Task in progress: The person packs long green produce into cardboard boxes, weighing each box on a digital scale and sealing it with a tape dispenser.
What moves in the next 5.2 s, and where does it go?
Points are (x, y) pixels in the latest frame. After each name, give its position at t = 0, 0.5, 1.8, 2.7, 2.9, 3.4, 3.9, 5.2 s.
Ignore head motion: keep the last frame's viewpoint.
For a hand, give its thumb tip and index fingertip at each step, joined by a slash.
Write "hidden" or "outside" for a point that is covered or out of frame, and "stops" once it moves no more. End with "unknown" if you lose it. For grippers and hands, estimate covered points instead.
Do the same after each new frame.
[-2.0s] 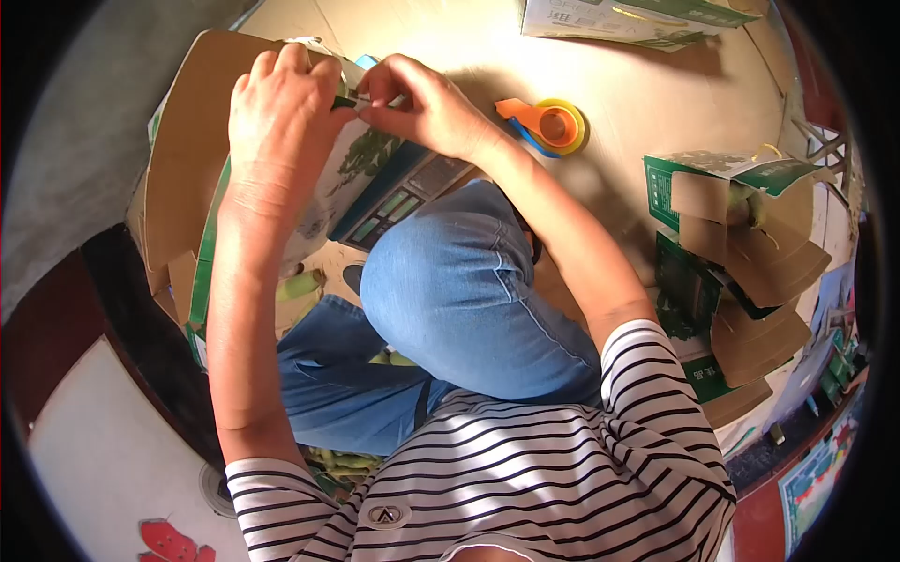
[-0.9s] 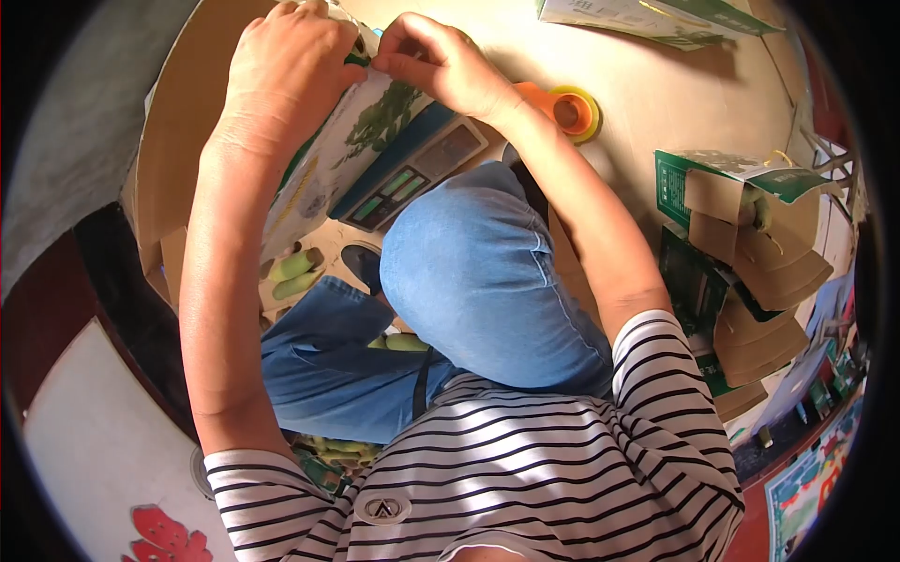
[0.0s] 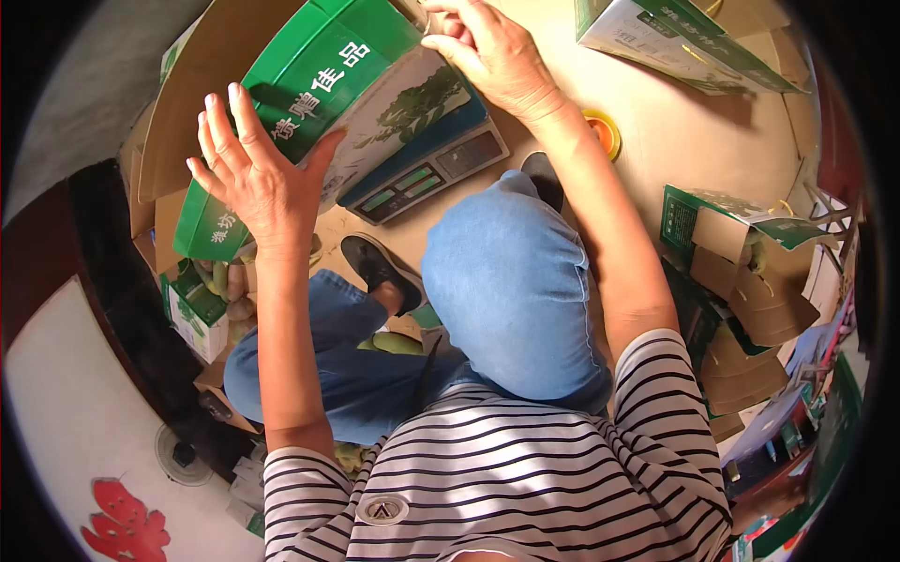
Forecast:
green and white produce box with wide green flap: (309, 119) (290, 130) (290, 132) (311, 108) (299, 115) (302, 112) (265, 151) (291, 132)
left hand: (345, 130)/(238, 86) (352, 139)/(254, 95) (375, 93)/(360, 32) (391, 68)/(301, 5) (391, 66)/(302, 4) (396, 70)/(309, 7) (270, 151)/(196, 146) (347, 129)/(281, 94)
right hand: (439, 38)/(446, 0) (354, 109)/outside (445, 46)/(459, 25) outside outside (430, 58)/(433, 40) (424, 63)/(443, 48) (425, 53)/(414, 30)

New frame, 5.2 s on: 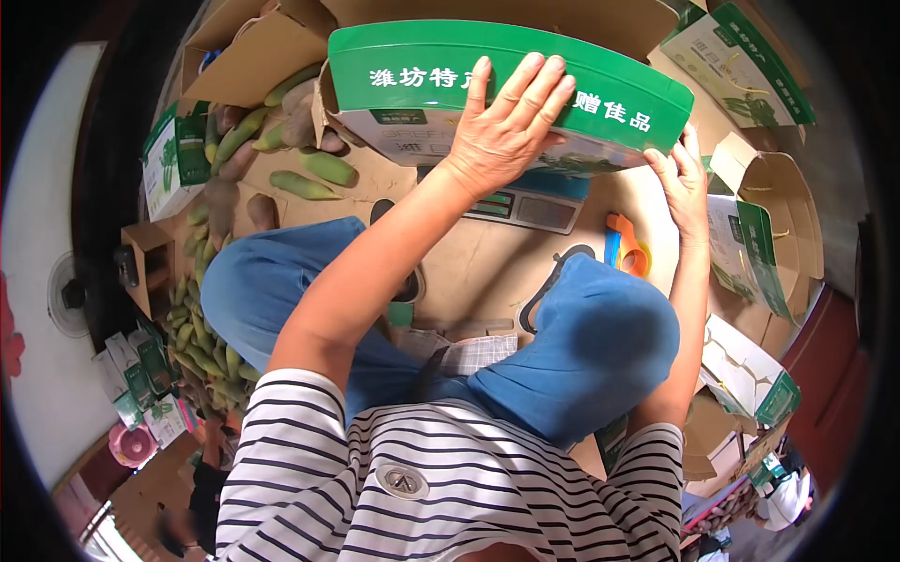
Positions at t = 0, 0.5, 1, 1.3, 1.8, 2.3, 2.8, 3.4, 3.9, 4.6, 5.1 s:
green and white produce box with wide green flap: (506, 98) (519, 104) (523, 92) (535, 99) (529, 96) (553, 96) (551, 97) (542, 104) (534, 102) (544, 105) (529, 97)
empty bright green and white box: hidden (777, 377) (777, 377) (777, 377) (777, 377) (777, 377) (777, 377) (777, 377) (777, 377) (774, 382) (851, 316)
left hand: (552, 143)/(564, 80) (468, 123)/(432, 30) (561, 143)/(560, 49) (549, 139)/(548, 52) (536, 136)/(537, 57) (538, 134)/(542, 58) (541, 142)/(549, 60) (543, 141)/(555, 63) (545, 143)/(548, 62) stops
right hand: (644, 153)/(647, 132) (642, 155)/(645, 135) (592, 129)/(647, 83) (560, 116)/(590, 71) (517, 98)/(543, 55) (584, 90)/(604, 66) (655, 140)/(678, 127) (662, 146)/(662, 146) (665, 168)/(665, 146) (800, 474)/(796, 476) unknown

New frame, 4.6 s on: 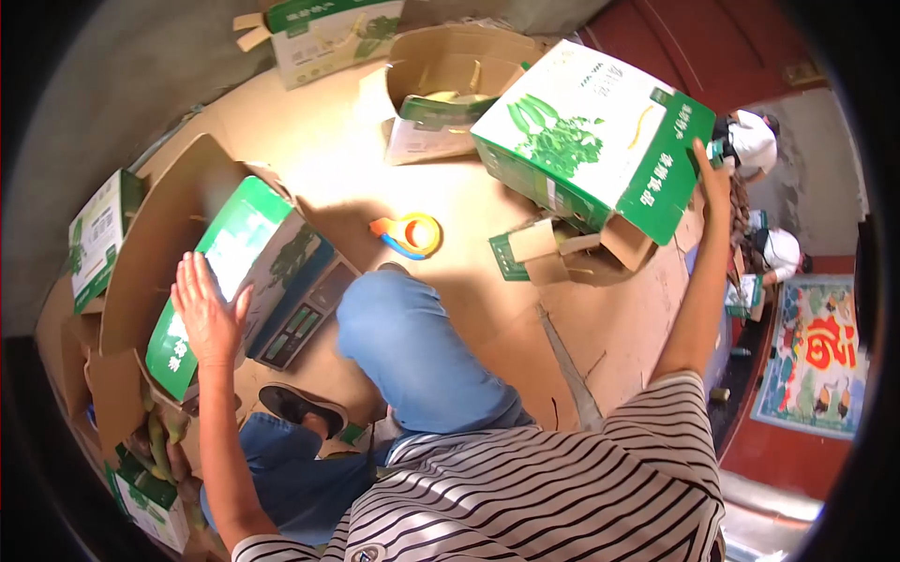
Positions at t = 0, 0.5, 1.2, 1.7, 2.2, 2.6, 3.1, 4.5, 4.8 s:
green and white produce box with wide green flap: (218, 274) (208, 280) (203, 273) (211, 272) (213, 276) (205, 286) (203, 285) stops
empty bright green and white box: (591, 140) (534, 36) (135, 112) (192, 137) (274, 119) stops
empty white box with dark green flap: hidden hidden hidden (666, 137) (583, 175) (582, 191) (247, 18) (190, 125) (190, 125)
left hand: (242, 287)/(195, 254) (246, 290)/(195, 255) (245, 292)/(195, 256) (241, 290)/(195, 253) (243, 289)/(196, 254) (244, 291)/(195, 257) (245, 291)/(194, 257) (202, 320)/(144, 291) (191, 314)/(155, 301)
right hand: (692, 139)/(695, 143) outside (142, 23)/(141, 23) (206, 99)/(213, 101) (680, 129)/(723, 136) (647, 129)/(645, 128) unknown

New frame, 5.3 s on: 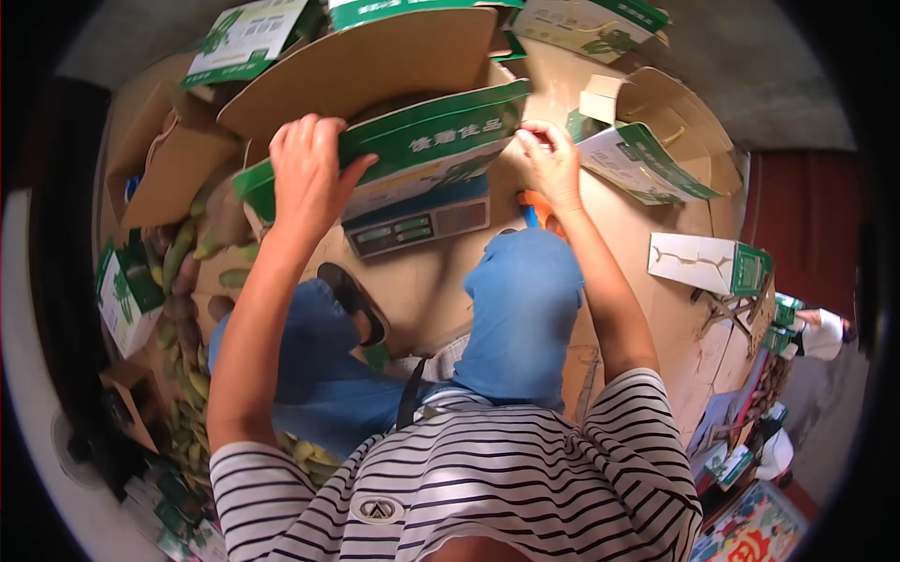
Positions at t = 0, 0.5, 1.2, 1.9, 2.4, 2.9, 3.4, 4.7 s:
green and white produce box with wide green flap: (382, 140) (378, 146) (384, 146) (391, 130) (409, 138) (403, 137) (407, 137) (363, 146)
empty white box with dark green flap: hidden hidden hidden (771, 457) (771, 457) (710, 331) (703, 327) outside
left hand: (366, 157)/(345, 126) (362, 150)/(340, 122) (287, 209)/(261, 122) (304, 203)/(274, 119) (374, 178)/(344, 119) (370, 178)/(344, 120) (368, 185)/(351, 120) (382, 181)/(341, 119)
right hand: (520, 134)/(524, 128) (517, 129)/(519, 131) (518, 138)/(525, 133) (515, 148)/(520, 128) (509, 149)/(533, 113) (731, 341)/(740, 354) (723, 344)/(717, 349) outside

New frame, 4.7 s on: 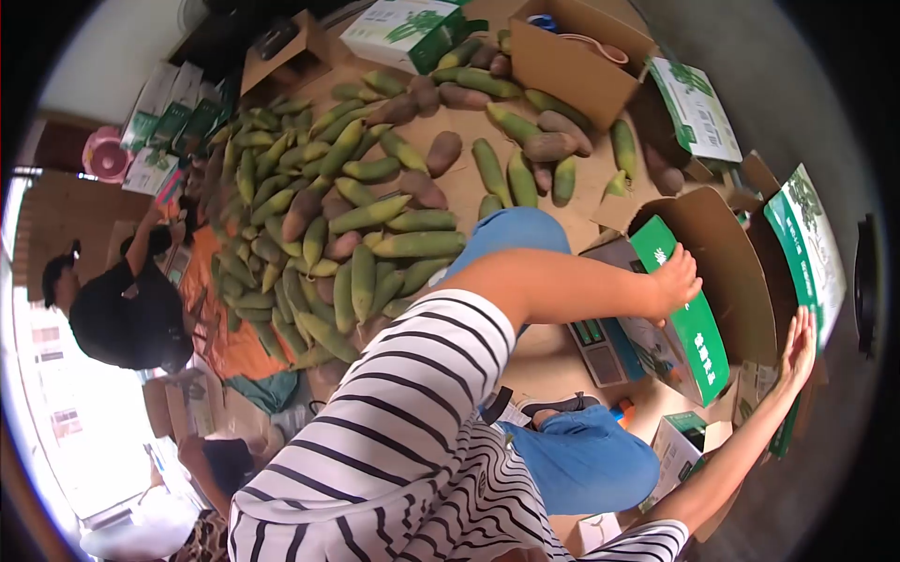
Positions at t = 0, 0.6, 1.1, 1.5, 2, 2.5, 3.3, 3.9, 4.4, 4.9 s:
green and white produce box with wide green flap: (682, 302) (682, 301) (679, 301) (693, 306) (700, 323) (701, 325) (697, 324) (713, 348) (715, 349) (708, 354)
orange and blue tape dispenser: (623, 412) (623, 412) (623, 412) (623, 412) (623, 412) (623, 412) (623, 412) (615, 428) (616, 431) (635, 431)
left hand: (657, 323)/(699, 279) (660, 326)/(701, 282) (664, 337)/(699, 281) (660, 305)/(695, 276) (653, 292)/(689, 267) (652, 295)/(690, 267) (683, 300)/(716, 276) (709, 311)/(748, 290) (704, 324)/(739, 309) (696, 326)/(736, 317)
right hand: (809, 325)/(808, 312) (744, 359)/(747, 345) (681, 348)/(703, 320) (696, 385)/(717, 359) (662, 317)/(681, 289) (697, 399)/(724, 382) (705, 406)/(705, 403) (616, 434)/(616, 439) (612, 428)/(612, 438) (634, 429)/(635, 435)

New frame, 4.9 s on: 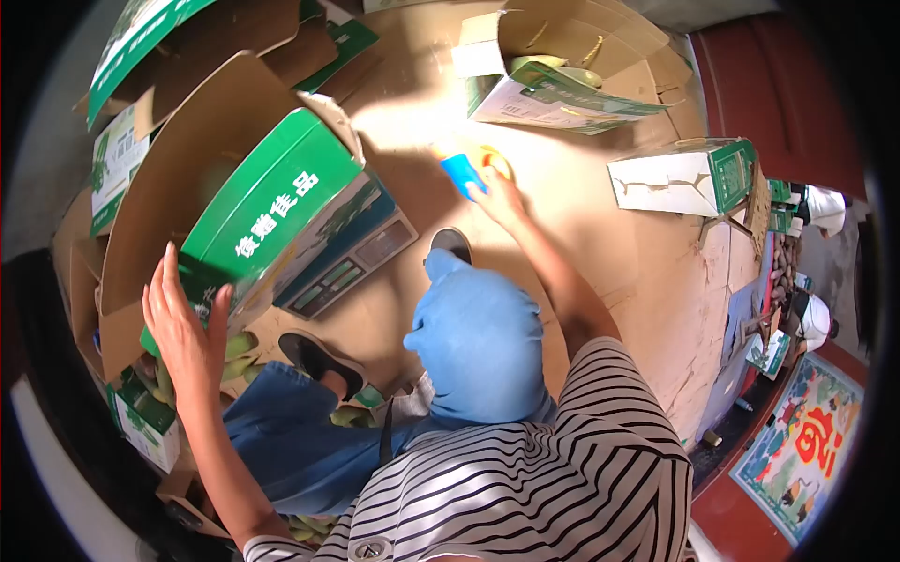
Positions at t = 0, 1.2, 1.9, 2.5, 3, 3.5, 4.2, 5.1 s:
green and white produce box with wide green flap: (253, 222) (255, 210) (254, 230) (258, 230) (261, 231) (260, 227) (253, 226) (240, 235)
orange and blue tape dispenser: (478, 171) (432, 109) stops
open box partly filled with green produce: (562, 70) (562, 70) (596, 208) (623, 386) (642, 405) stops
empty green box with white folded bottom: (682, 178) (682, 178) (682, 178) (682, 178) (682, 178) (689, 224) (618, 215) (562, 82)
left hand: (214, 287)/(168, 244) (216, 285)/(173, 236) (216, 275)/(178, 235) (219, 269)/(180, 228) (223, 268)/(179, 228) (225, 272)/(179, 230) (226, 276)/(176, 233) (227, 283)/(173, 237)
right hand: (468, 185)/(481, 176) (514, 94)/(526, 57) (641, 266)/(638, 264) (647, 449)/(645, 447) (732, 246)/(747, 225) (712, 256)/(725, 237) (665, 237)/(654, 239) (643, 73)/(636, 60)

